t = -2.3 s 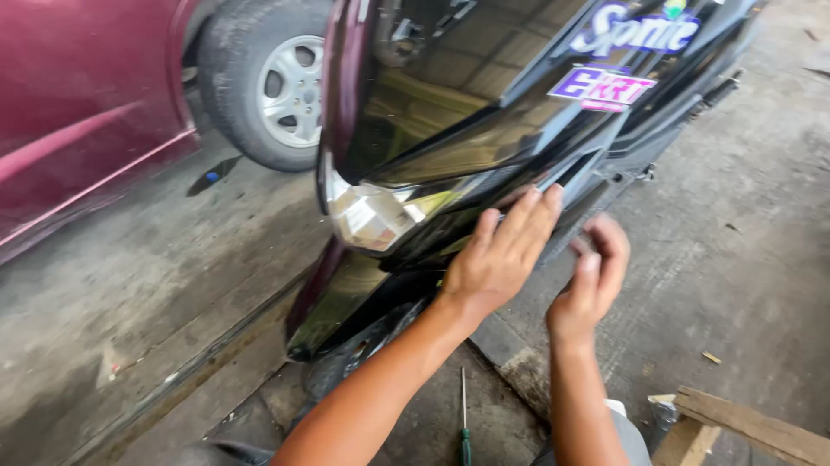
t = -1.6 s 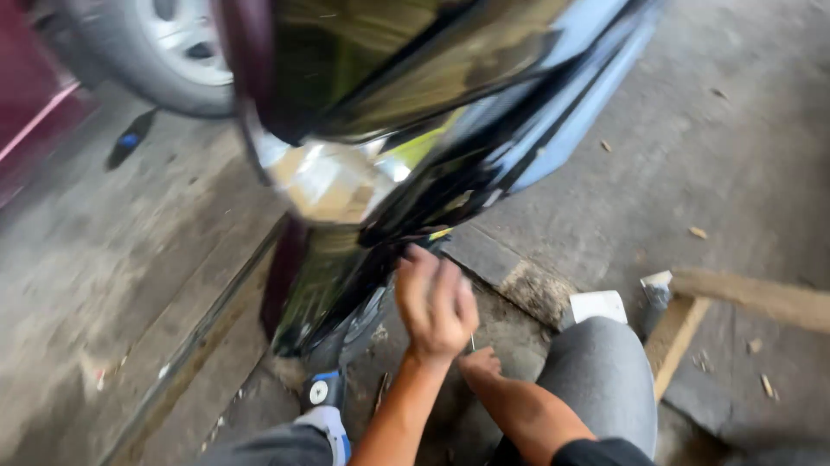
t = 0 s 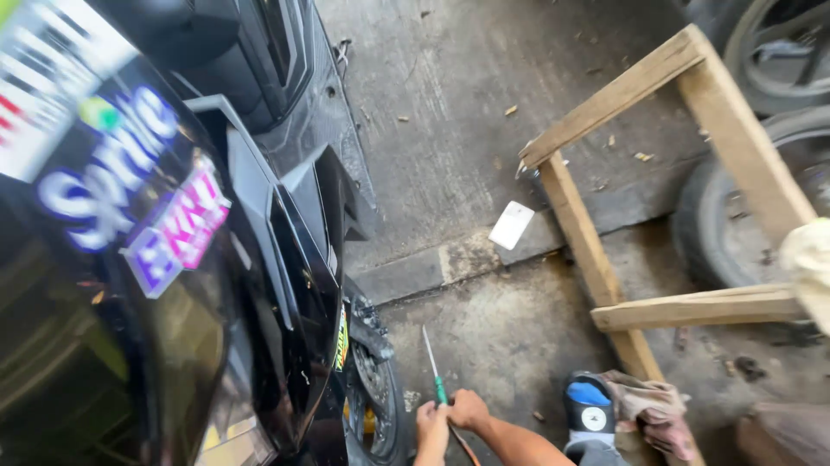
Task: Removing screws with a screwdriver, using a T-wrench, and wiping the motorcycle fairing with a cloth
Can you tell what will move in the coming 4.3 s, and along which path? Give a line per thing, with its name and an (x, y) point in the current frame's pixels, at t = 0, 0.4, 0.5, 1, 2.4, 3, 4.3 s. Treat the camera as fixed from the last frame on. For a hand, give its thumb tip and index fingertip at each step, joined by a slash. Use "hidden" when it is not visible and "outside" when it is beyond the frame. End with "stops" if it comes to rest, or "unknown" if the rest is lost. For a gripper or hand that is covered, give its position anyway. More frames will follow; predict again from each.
green-handled screwdriver: (436, 371) (463, 396) (507, 344) outside outside outside outside
left hand: (444, 406)/(433, 400) (483, 392)/(476, 388) (526, 347)/(533, 338) unknown

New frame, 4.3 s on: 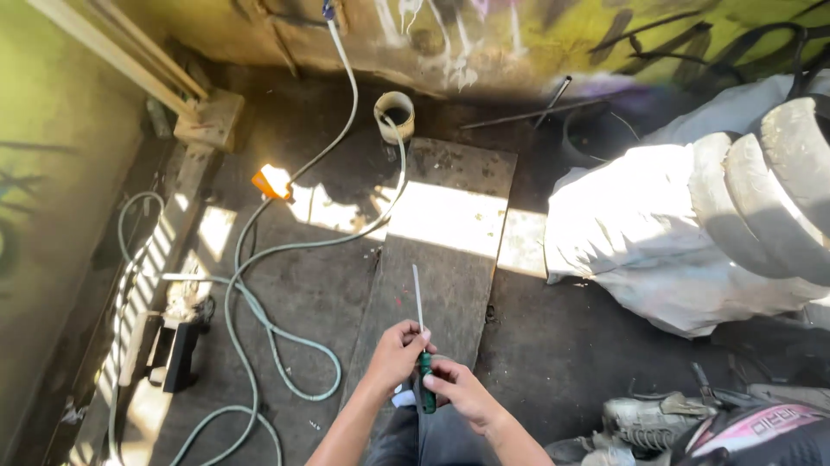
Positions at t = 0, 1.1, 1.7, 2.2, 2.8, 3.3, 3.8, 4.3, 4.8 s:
green-handled screwdriver: (423, 339) (470, 301) (465, 296) (415, 320) (474, 429) outside outside outside outside
small metal screw: hidden hidden hidden (429, 322) hidden hidden hidden outside outside
left hand: (424, 335)/(428, 338) (475, 300)/(474, 302) (478, 306)/(477, 307) (425, 311)/(430, 317) (489, 439)/(481, 441) outside outside outside outside
right hand: (429, 380)/(418, 376) (502, 281)/(508, 281) (483, 313)/(484, 311) (441, 333)/(430, 328) (492, 456)/(495, 454) outside outside outside outside

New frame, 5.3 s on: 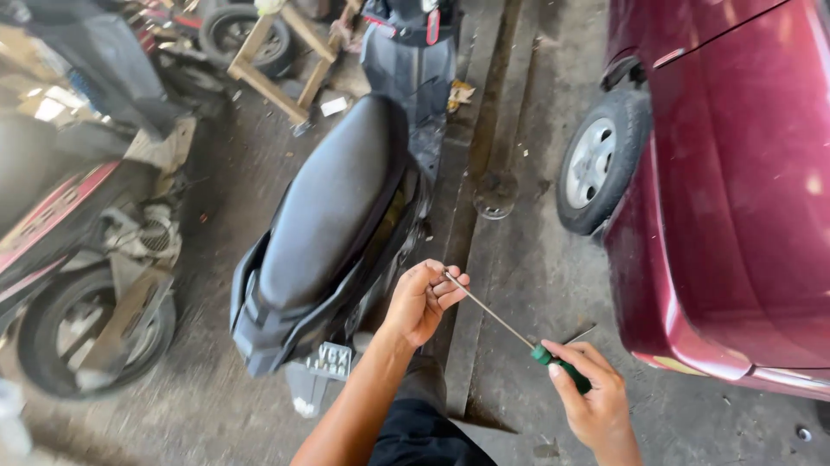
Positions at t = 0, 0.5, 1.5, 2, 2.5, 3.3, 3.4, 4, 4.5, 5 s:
green-handled screwdriver: (521, 337) (505, 266) (457, 60) (456, 55) (456, 52) (459, 39) (459, 38) (465, 27) stops
small metal screw: (446, 272) (467, 191) hidden hidden hidden hidden hidden hidden hidden hidden
left hand: (437, 268)/(437, 274) (463, 186)/(467, 192) (462, 7)/outside (455, 8)/(456, 0) (454, 9)/(455, 1) (458, 46)/(467, 42) (458, 45)/(466, 39) (467, 38)/(472, 34) (471, 41)/(468, 40) (470, 45)/(465, 41)
right hand: (552, 371)/(544, 347) (526, 298)/(520, 280) (457, 77)/(461, 69) (456, 72)/(459, 63) (455, 69)/(458, 60) (463, 59)/(460, 62) (465, 57)/(461, 62) (472, 57)/(457, 58) (479, 62)/(456, 65) (471, 56)/(460, 65)

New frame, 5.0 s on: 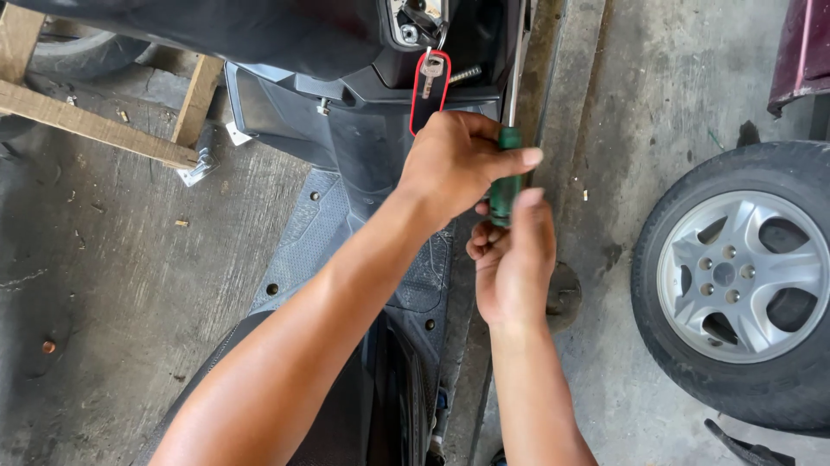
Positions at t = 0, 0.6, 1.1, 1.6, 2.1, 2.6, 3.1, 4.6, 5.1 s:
green-handled screwdriver: (511, 123) (518, 128) (514, 124) (503, 148) (521, 186) (596, 156) (561, 75) outside outside
left hand: (539, 164)/(516, 149) (544, 153)/(511, 149) (530, 139)/(508, 137) (513, 139)/(518, 153) (496, 169)/(514, 163) (504, 194)/(504, 179) (474, 200)/(460, 179) outside outside
right hand: (545, 189)/(510, 201) (555, 188)/(497, 193) (530, 177)/(504, 187) (525, 202)/(479, 204) (515, 232)/(508, 208) (559, 177)/(566, 169) (534, 107)/(537, 84) outside outside

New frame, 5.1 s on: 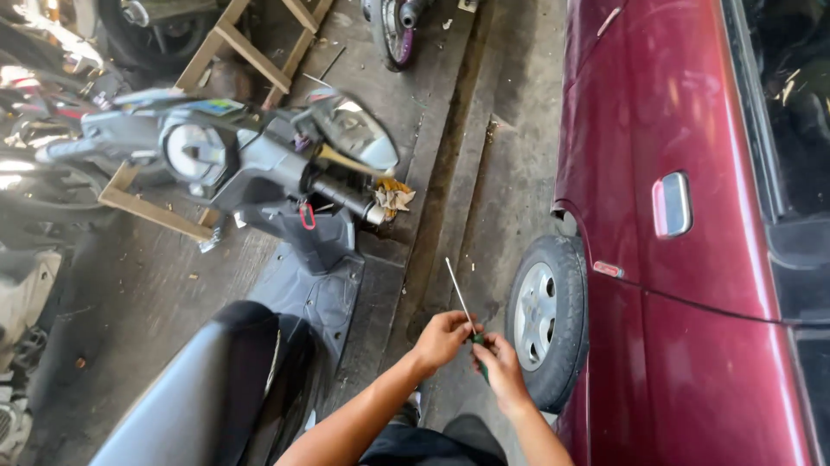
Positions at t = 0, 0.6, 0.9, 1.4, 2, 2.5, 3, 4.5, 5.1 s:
green-handled screwdriver: (469, 321) (535, 55) outside (412, 27) (401, 108) (416, 128) stops
metal T-wrench: hidden hidden (332, 17) (332, 17) (332, 17) (332, 17) (332, 17) (374, 54) (301, 10)
small metal bolt: hidden hidden hidden hidden hidden (449, 116) (415, 94) (347, 69) (285, 60)
left hand: (467, 326)/(476, 320) (484, 126)/(484, 119) (469, 48)/(470, 55) (422, 37)/(421, 39) (407, 114)/(403, 116) (438, 126)/(436, 130) (413, 101)/(413, 97) (344, 71)/(347, 70) (282, 64)/(283, 64)
right hand: (479, 348)/(475, 342) (535, 81)/(534, 86) (501, 20)/(499, 24) (434, 29)/(431, 35) (450, 119)/(451, 118) (447, 120)/(449, 118) (415, 92)/(416, 92) (386, 78)/(386, 82) (333, 3)/(336, 19)

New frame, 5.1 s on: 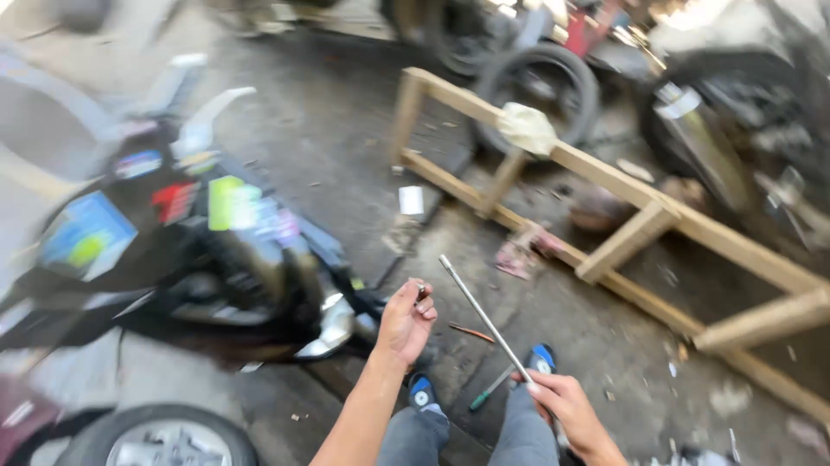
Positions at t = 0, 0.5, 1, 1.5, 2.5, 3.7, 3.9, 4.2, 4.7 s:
metal T-wrench: (503, 343) (298, 456) (285, 402) (286, 365) (265, 333) (244, 314) (251, 318) stops
small metal bolt: (421, 291) (241, 351) (243, 342) (267, 309) (271, 279) hidden hidden hidden hidden
left hand: (413, 285)/(417, 285) (228, 353)/(243, 354) (235, 346)/(248, 340) (262, 314)/(271, 307) (273, 279)/(272, 286) (266, 299)/(277, 291) (274, 303)/(277, 284) (262, 300)/(269, 285) (281, 301)/(282, 291)
right hand: (535, 391)/(514, 382) (404, 461)/(391, 455) (377, 407)/(367, 410) (346, 388)/(352, 381) (259, 361)/(287, 346) (243, 330)/(255, 340) (258, 337)/(271, 344) (267, 334)/(284, 321) (290, 342)/(260, 330)

